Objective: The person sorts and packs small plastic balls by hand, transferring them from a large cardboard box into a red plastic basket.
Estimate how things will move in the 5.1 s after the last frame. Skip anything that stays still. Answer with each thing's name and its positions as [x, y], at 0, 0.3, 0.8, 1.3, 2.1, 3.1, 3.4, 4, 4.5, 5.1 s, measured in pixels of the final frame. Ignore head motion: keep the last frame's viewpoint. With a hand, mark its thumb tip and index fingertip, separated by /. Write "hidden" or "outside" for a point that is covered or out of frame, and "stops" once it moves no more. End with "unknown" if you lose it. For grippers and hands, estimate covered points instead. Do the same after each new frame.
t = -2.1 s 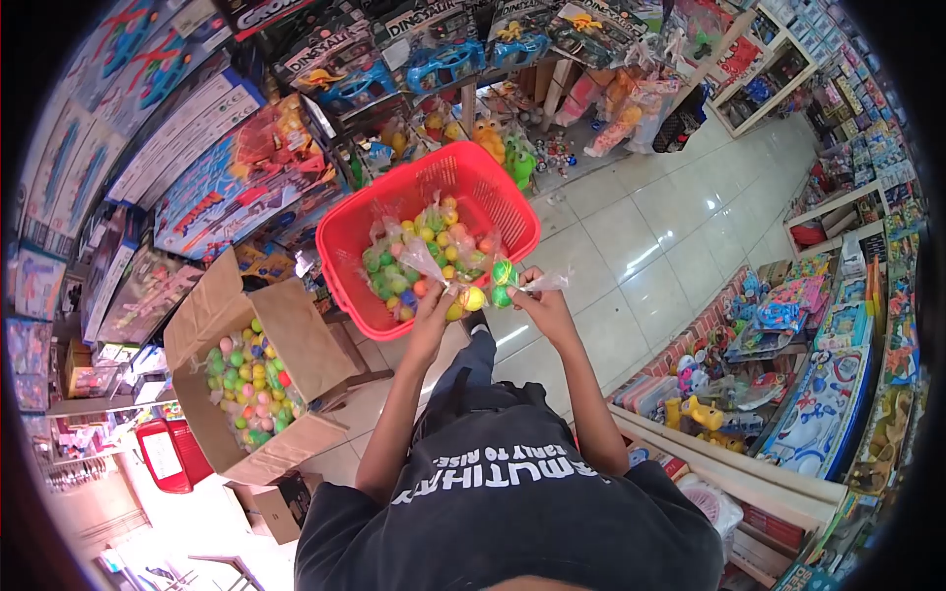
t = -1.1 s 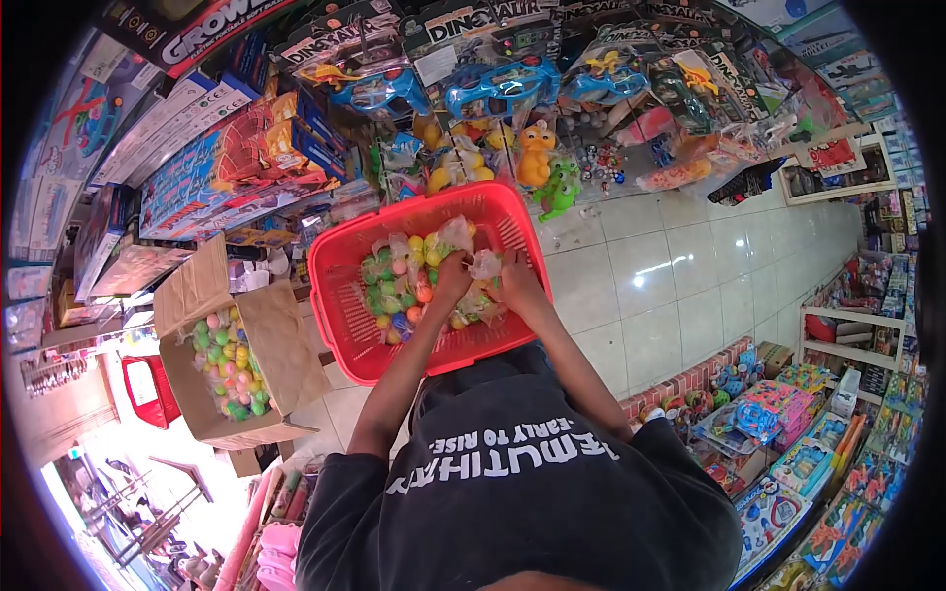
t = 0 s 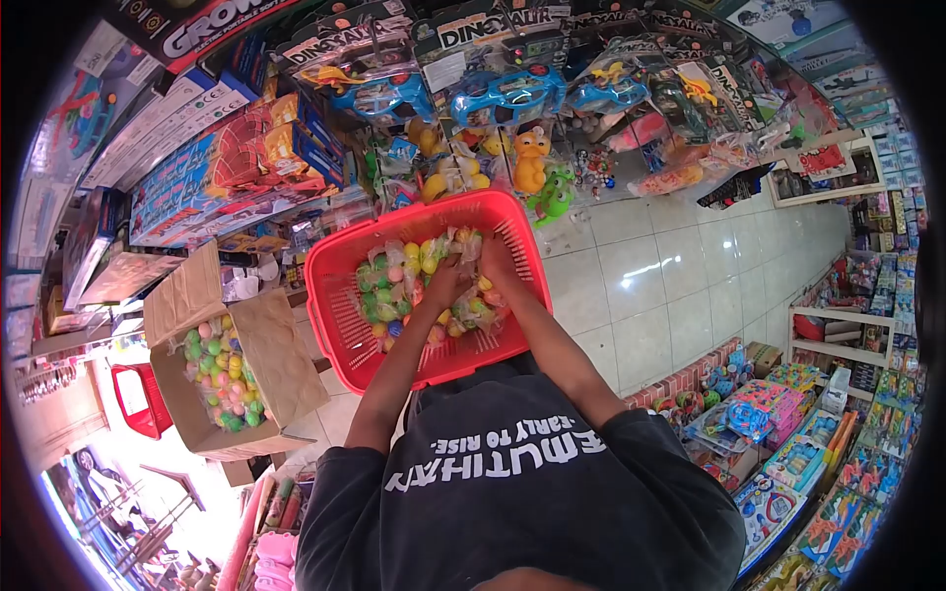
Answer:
left hand: [471, 283]/[472, 266] [470, 279]/[467, 264] [470, 276]/[465, 253] [471, 278]/[470, 262] [457, 297]/[450, 280] [441, 427]/[438, 421] [414, 441]/[413, 438] [336, 473]/[338, 466] [226, 470]/[224, 462] [210, 402]/[205, 391]
right hand: [482, 247]/[488, 234] [479, 247]/[487, 234] [479, 257]/[488, 230] [483, 281]/[486, 265] [501, 313]/[498, 293] [500, 402]/[502, 400] [498, 394]/[501, 391] [360, 452]/[364, 445] [239, 458]/[243, 454] [226, 385]/[220, 370]

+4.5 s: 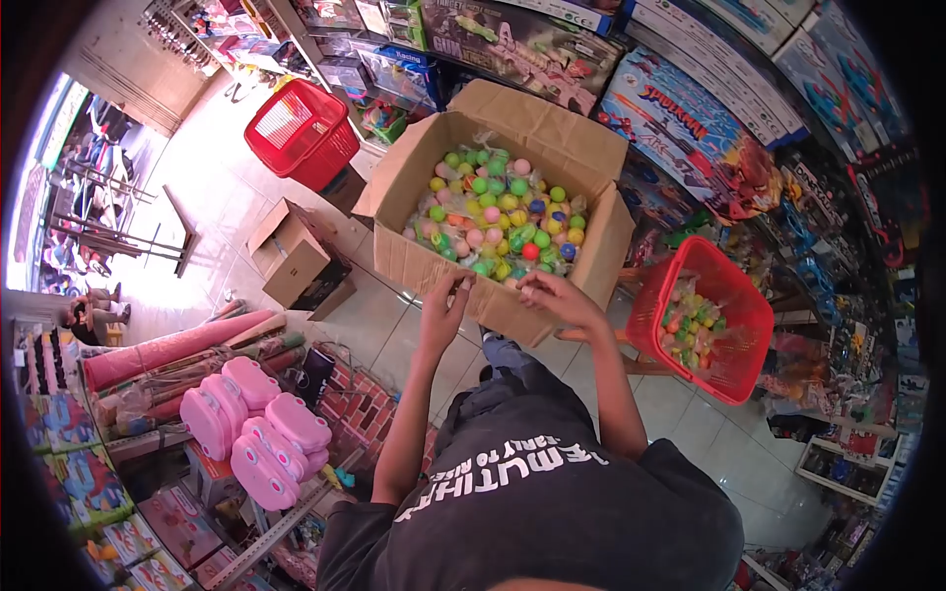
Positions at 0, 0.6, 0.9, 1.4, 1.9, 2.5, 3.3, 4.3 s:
bag of yellow balls: hidden hidden hidden [491, 214] [497, 219] [458, 203] [495, 234] [677, 386]
bag of pink balls: hidden [493, 219] [493, 219] [493, 219] [490, 222] [488, 226] [549, 255] [693, 396]
left hand: [466, 284]/[469, 276] [470, 215]/[470, 201] [474, 216]/[475, 202] [474, 222]/[478, 208] [497, 210]/[495, 206] [451, 187]/[457, 184] [506, 210]/[519, 214] [693, 393]/[692, 382]
right hand: [526, 292]/[520, 292] [503, 222]/[508, 206] [513, 221]/[518, 201] [513, 214]/[525, 201] [506, 219]/[506, 217] [487, 232]/[507, 211] [576, 250]/[573, 241] [691, 416]/[707, 402]

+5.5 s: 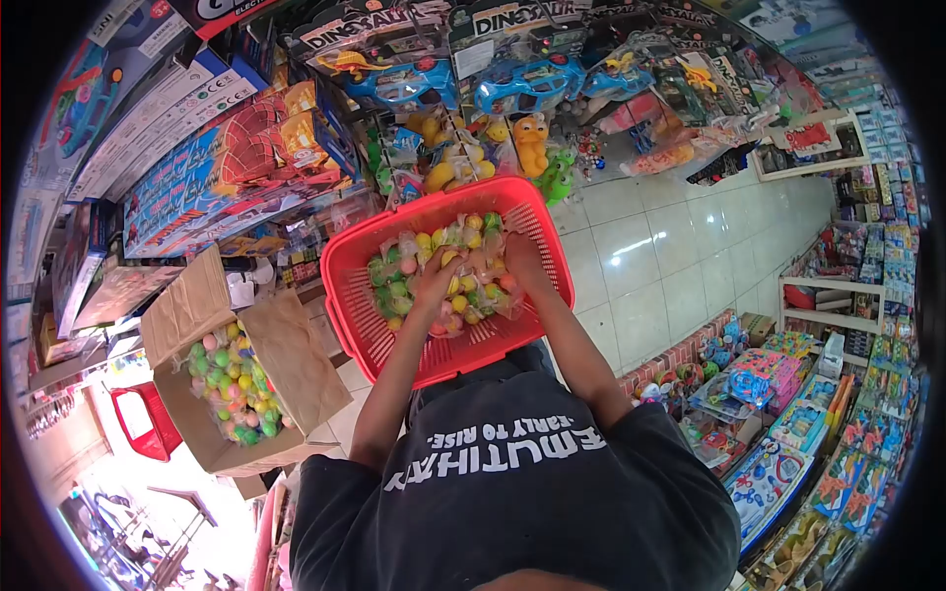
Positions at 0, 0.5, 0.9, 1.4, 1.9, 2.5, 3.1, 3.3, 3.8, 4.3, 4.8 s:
bag of yellow balls: [451, 262] [454, 270] [460, 273] [483, 293] [504, 291] [515, 277] [516, 281] [515, 284] stops
left hand: [461, 256]/[463, 254] [464, 257]/[462, 254] [474, 269]/[473, 265] [493, 274]/[483, 271] [511, 272]/[509, 269] [515, 295]/[513, 278] [506, 297]/[511, 286] [499, 298]/[512, 283] [495, 305]/[503, 290] [482, 402]/[493, 403] [449, 416]/[449, 414]
right hand: [509, 251]/[512, 247] [500, 278]/[504, 248] [506, 269]/[507, 242] [515, 275]/[511, 263] [522, 304]/[524, 291] [518, 311]/[519, 304] [514, 312]/[515, 306] [518, 309]/[514, 304] [532, 303]/[526, 290] [557, 359]/[552, 359] [505, 388]/[505, 385]

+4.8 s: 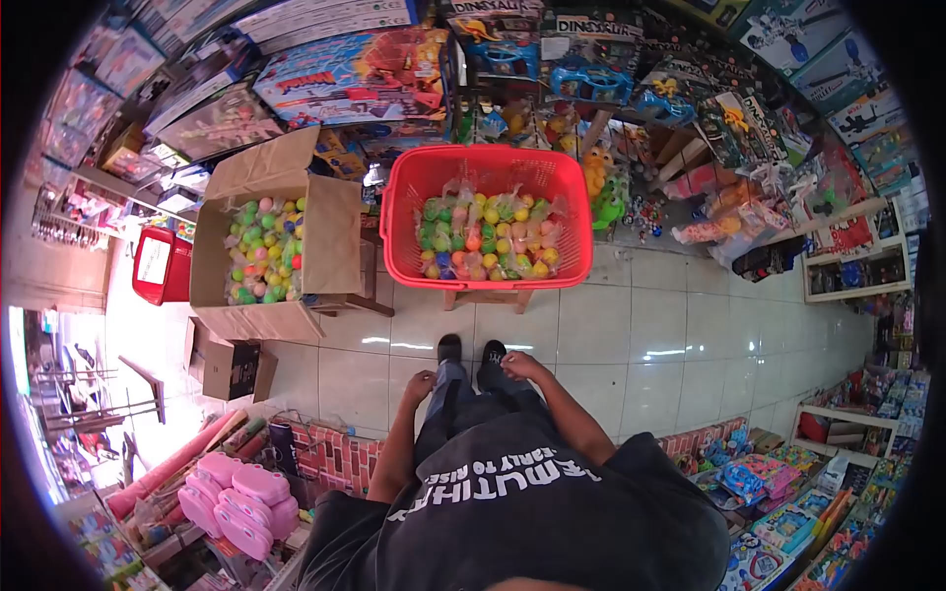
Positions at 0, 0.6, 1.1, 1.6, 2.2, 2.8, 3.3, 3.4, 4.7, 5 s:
bag of light green balls: hidden hidden hidden [261, 258] [282, 242] [259, 256] [235, 250] [234, 253] [242, 266] [246, 280]
bag of blue and yellow balls: hidden hidden hidden [306, 226] [306, 226] [306, 226] [306, 226] [306, 226] [294, 265] [276, 266]
left hand: [436, 375]/[437, 377] [378, 388]/[381, 391] [298, 384]/[305, 378] [214, 294]/[218, 286] [254, 262]/[258, 257] [247, 255]/[256, 260] [232, 246]/[240, 246] [224, 247]/[231, 248] [231, 256]/[240, 256] [242, 270]/[252, 263]
right hand: [501, 364]/[502, 364] [462, 366]/[467, 364] [302, 367]/[306, 368] [263, 271]/[269, 266] [287, 265]/[289, 243] [263, 257]/[266, 245] [237, 254]/[237, 241] [251, 255]/[250, 247] [266, 269]/[279, 259] [253, 273]/[259, 256]

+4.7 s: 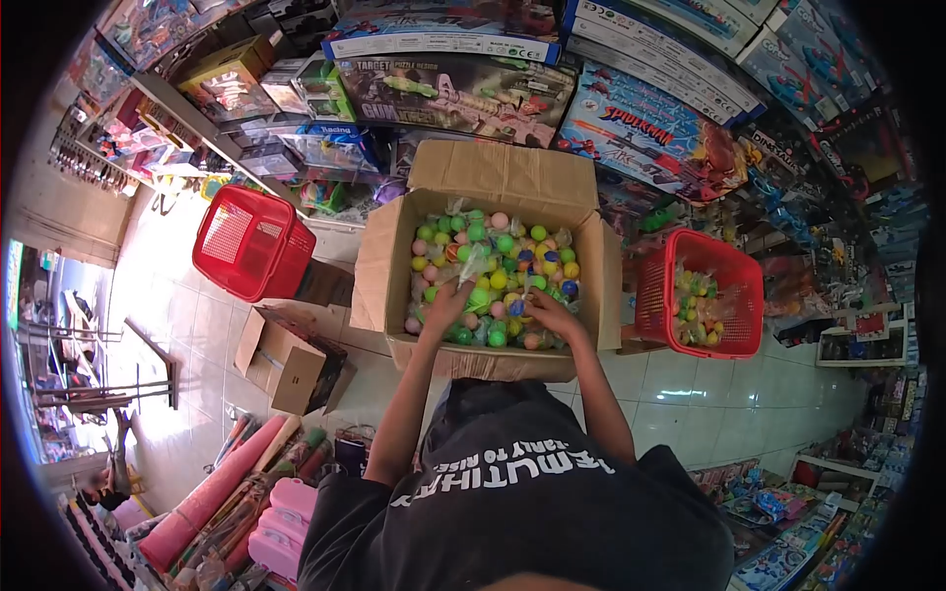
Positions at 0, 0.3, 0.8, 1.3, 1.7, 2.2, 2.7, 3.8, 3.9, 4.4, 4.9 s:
bag of light green balls: [477, 294] [529, 324] [633, 363] [705, 399] [726, 364] [724, 313] [715, 309] [724, 284] stops
bag of blue and yellow balls: [522, 300] [542, 308] [638, 339] [710, 382] [736, 364] [725, 307] [715, 307] [716, 313] [713, 315] [715, 311] [715, 307]
left hand: [467, 279]/[466, 278] [529, 313]/[531, 304] [635, 349]/[631, 344] [707, 390]/[703, 382] [724, 353]/[721, 353] [723, 305]/[717, 305] [713, 302]/[706, 303] [722, 293]/[719, 285] [716, 294]/[714, 284] [720, 292]/[717, 276] [716, 295]/[715, 285]
right hand: [523, 307]/[524, 294] [559, 323]/[557, 300] [657, 356]/[660, 349] [724, 398]/[726, 395] [751, 376]/[752, 375] [741, 310]/[740, 306] [720, 315]/[720, 312] [724, 317]/[723, 305] [722, 322]/[719, 312] [712, 326]/[716, 307] [716, 313]/[720, 304]

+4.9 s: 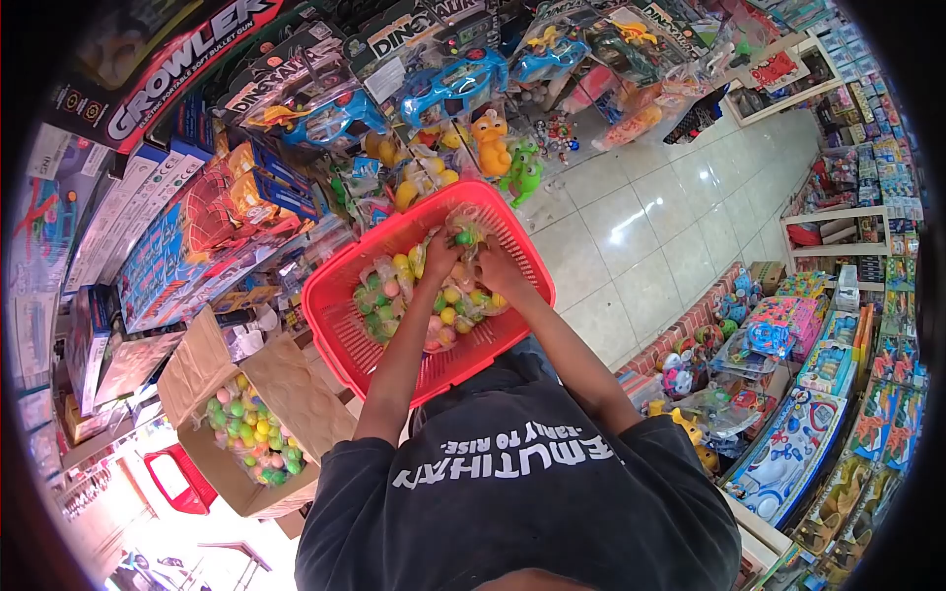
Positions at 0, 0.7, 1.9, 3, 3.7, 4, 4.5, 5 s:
left hand: [467, 246]/[460, 232] [475, 253]/[467, 232] [472, 267]/[470, 237] [483, 279]/[486, 265] [469, 274]/[474, 258] [477, 267]/[482, 247] [465, 250]/[472, 221] [465, 245]/[467, 217]
right hand: [479, 272]/[482, 252] [484, 269]/[486, 258] [488, 265]/[486, 249] [498, 318]/[501, 289] [495, 313]/[495, 288] [491, 294]/[493, 268] stops

